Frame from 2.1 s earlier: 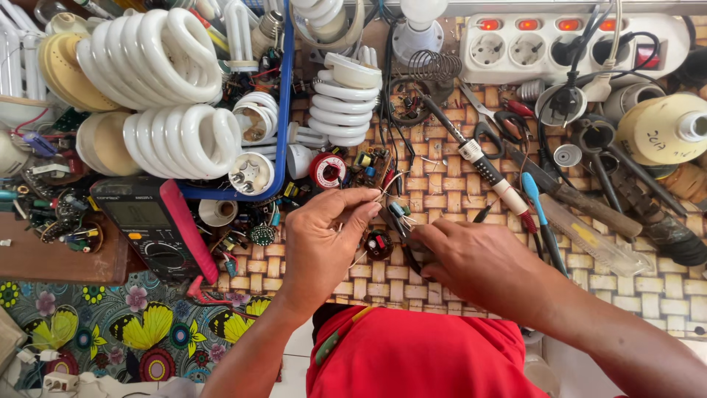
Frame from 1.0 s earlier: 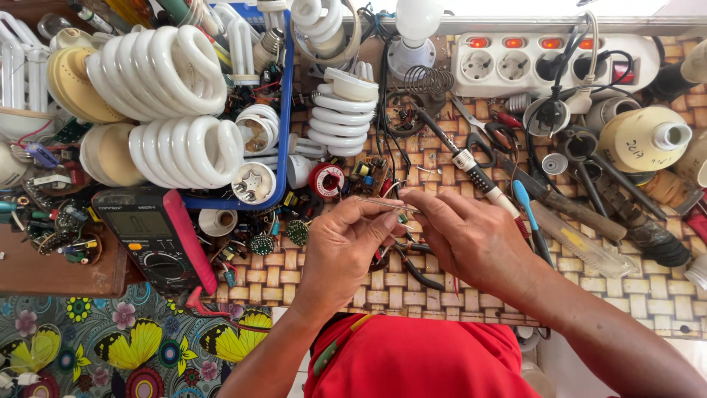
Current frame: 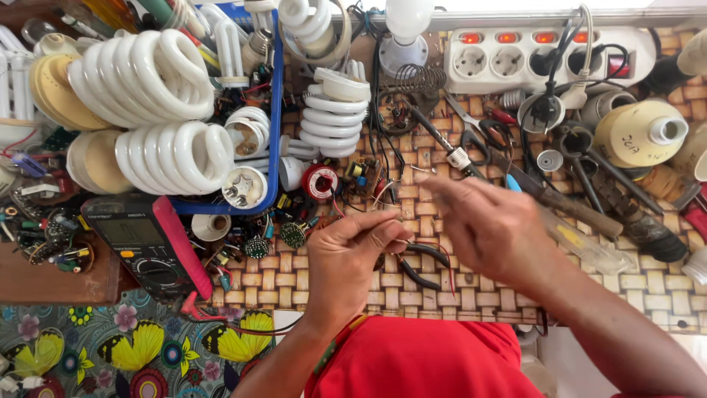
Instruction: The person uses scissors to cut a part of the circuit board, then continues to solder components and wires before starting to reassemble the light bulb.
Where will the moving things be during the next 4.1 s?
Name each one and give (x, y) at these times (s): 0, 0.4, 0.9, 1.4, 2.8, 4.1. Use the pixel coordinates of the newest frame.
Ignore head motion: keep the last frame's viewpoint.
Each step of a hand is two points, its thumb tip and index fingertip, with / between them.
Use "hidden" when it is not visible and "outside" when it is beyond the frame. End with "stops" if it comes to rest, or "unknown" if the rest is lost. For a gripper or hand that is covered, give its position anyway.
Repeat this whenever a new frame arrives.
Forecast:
short white wire: (402, 240) (399, 251) (396, 265) (386, 266) (391, 269) (407, 281)
left hand: (397, 227)/(396, 212) (402, 237)/(400, 223) (396, 231)/(397, 218) (395, 231)/(397, 223) (394, 240)/(396, 225) (405, 252)/(409, 236)
right hand: (439, 204)/(420, 182) (424, 226)/(403, 200) (419, 231)/(398, 203) (421, 232)/(399, 207) (445, 207)/(420, 190) (420, 227)/(403, 193)

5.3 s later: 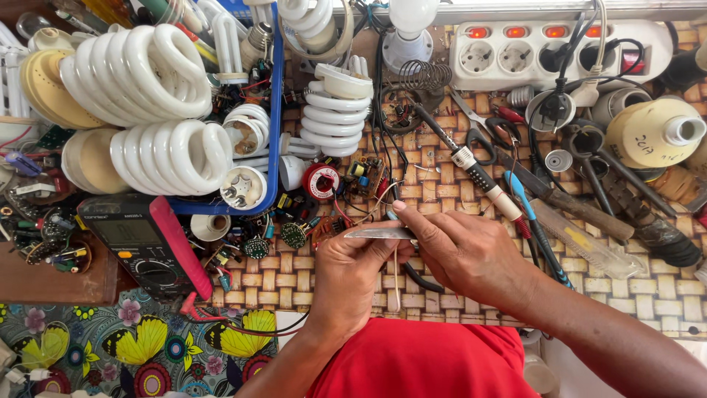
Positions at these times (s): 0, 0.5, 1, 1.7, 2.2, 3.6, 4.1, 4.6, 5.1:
wooden-handled knife: (395, 233) (421, 237) (445, 241) stops
round green circuit board with wires: (330, 230) (330, 230) (330, 230) (330, 230) (333, 246) (385, 260) (400, 262) (405, 228) (423, 219)
short white wire: (395, 271) (364, 251) (389, 244) (432, 192) (456, 235) stops
left hand: (399, 233)/(406, 231) (344, 239)/(346, 226) (387, 258)/(381, 248) (317, 226)/(313, 210) (328, 225)/(323, 205) (369, 245)/(367, 227) (378, 251)/(387, 238) (386, 257)/(376, 235) (375, 233)/(374, 225)
right hand: (412, 240)/(401, 204) (439, 221)/(435, 194) (395, 264)/(391, 242) (446, 202)/(441, 179) (443, 205)/(443, 186) (426, 273)/(394, 240) (437, 295)/(390, 235) (416, 283)/(405, 199) (414, 288)/(418, 187)

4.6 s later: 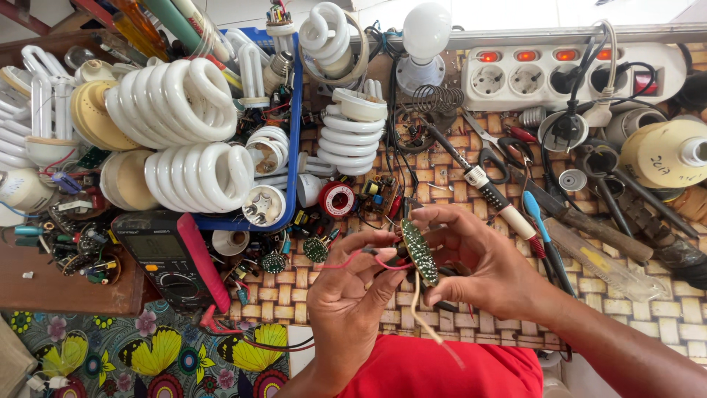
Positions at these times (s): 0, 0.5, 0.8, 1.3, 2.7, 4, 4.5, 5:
round green circuit board with wires: (418, 253) (433, 246) (385, 224) (310, 242) (268, 266) (283, 255) stops
soldering iron: (476, 177) (476, 177) (476, 178) (474, 190) (463, 227) (453, 230) stops
left hand: (399, 276)/(389, 255) (388, 253)/(387, 244) (342, 224)/(343, 216) (312, 215)/(310, 204) (313, 217)/(315, 208) (320, 219)/(322, 209) (321, 218)/(319, 220) (320, 218)/(316, 225)
right hand: (428, 302)/(417, 219) (426, 307)/(429, 208) (495, 185)/(500, 181) (483, 212)/(491, 197) (457, 244)/(474, 219) (449, 245)/(464, 222) (451, 248)/(470, 226) (447, 250)/(467, 229)

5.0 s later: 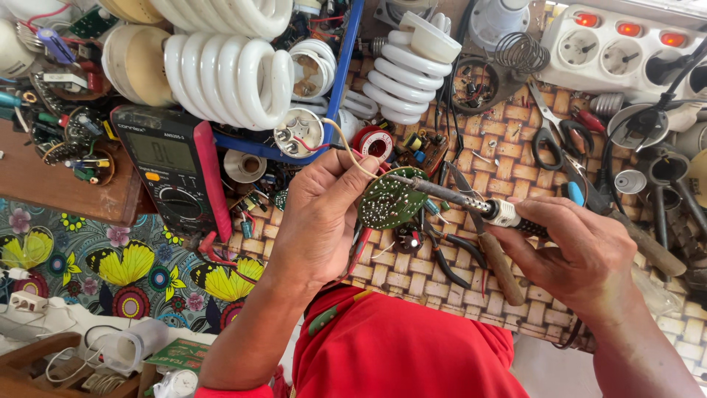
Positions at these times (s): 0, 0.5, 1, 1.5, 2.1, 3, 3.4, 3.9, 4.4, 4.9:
round green circuit board with wires: (394, 198) (393, 198) (402, 181) (404, 184) (404, 182) (401, 183) (399, 186) (403, 184) (404, 191) (408, 202)
soldering iron: (502, 213) (500, 214) (492, 216) (492, 215) (491, 215) (486, 215) (486, 216) (488, 215) (488, 218) (492, 221)
left hand: (371, 162)/(365, 169) (371, 161)/(369, 163) (369, 162)/(367, 157) (370, 156)/(375, 156) (369, 158)/(368, 159) (366, 161)/(362, 163) (365, 162)/(365, 159) (366, 159)/(369, 163) (369, 176)/(368, 171) (375, 192)/(373, 190)
right hand: (491, 228)/(523, 210) (493, 230)/(525, 212) (486, 237)/(511, 217) (485, 234)/(513, 216) (483, 234)/(510, 216) (481, 237)/(506, 220) (478, 238)/(506, 221) (479, 234)/(511, 215) (482, 235)/(511, 212) (484, 239)/(513, 214)

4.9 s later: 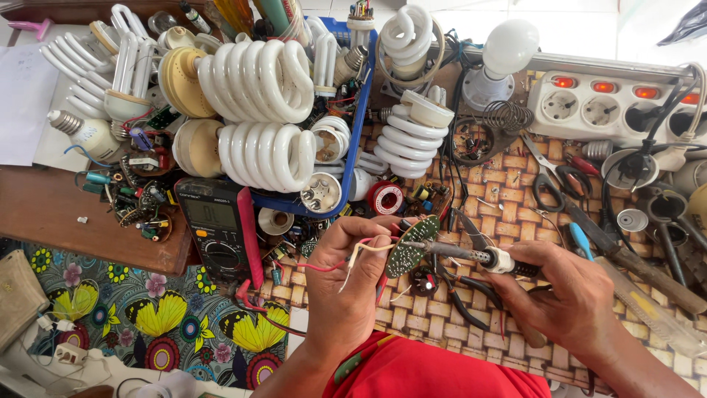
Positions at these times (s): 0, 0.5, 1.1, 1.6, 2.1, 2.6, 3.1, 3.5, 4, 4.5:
round green circuit board with wires: (412, 247) (408, 248) (408, 242) (410, 238) (399, 250) (402, 247) (402, 246) (400, 245) (399, 243) (394, 242)
left hand: (384, 240)/(383, 238) (377, 237)/(369, 240) (377, 232)/(368, 239) (378, 232)/(369, 231) (371, 229)/(374, 224) (370, 228)/(371, 229) (368, 229)/(370, 229) (366, 227)/(372, 226) (365, 225)/(361, 225) (363, 223)/(358, 226)

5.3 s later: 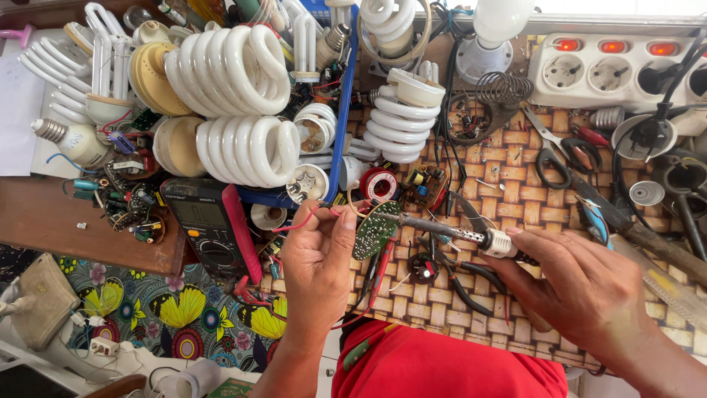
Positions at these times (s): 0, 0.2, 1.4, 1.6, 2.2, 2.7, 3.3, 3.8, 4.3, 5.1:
round green circuit board with wires: (376, 229) (374, 230) (428, 249) (433, 246) (419, 241) (419, 239) (424, 228) (424, 222) (459, 221) (479, 240)
soldering iron: (498, 243) (510, 251) (531, 187) stops
short white wire: hidden hidden hidden hidden (502, 216) (503, 223) (502, 225) (502, 226) (515, 223) (529, 236)
left hand: (347, 219)/(349, 218) (342, 217)/(342, 217) (425, 228)/(431, 231) (424, 221)/(435, 224) (420, 239)/(400, 219) (431, 241)/(409, 229) (440, 235)/(413, 204) (437, 235)/(416, 191) (458, 252)/(462, 186) (453, 243)/(493, 222)
right hand: (489, 258)/(514, 240) (500, 262)/(531, 240) (497, 225)/(500, 218) (502, 225)/(509, 224) (513, 229)/(514, 215) (507, 231)/(520, 225) (508, 233)/(513, 218) (513, 231)/(513, 225) (520, 228)/(527, 225) (517, 244)/(532, 238)

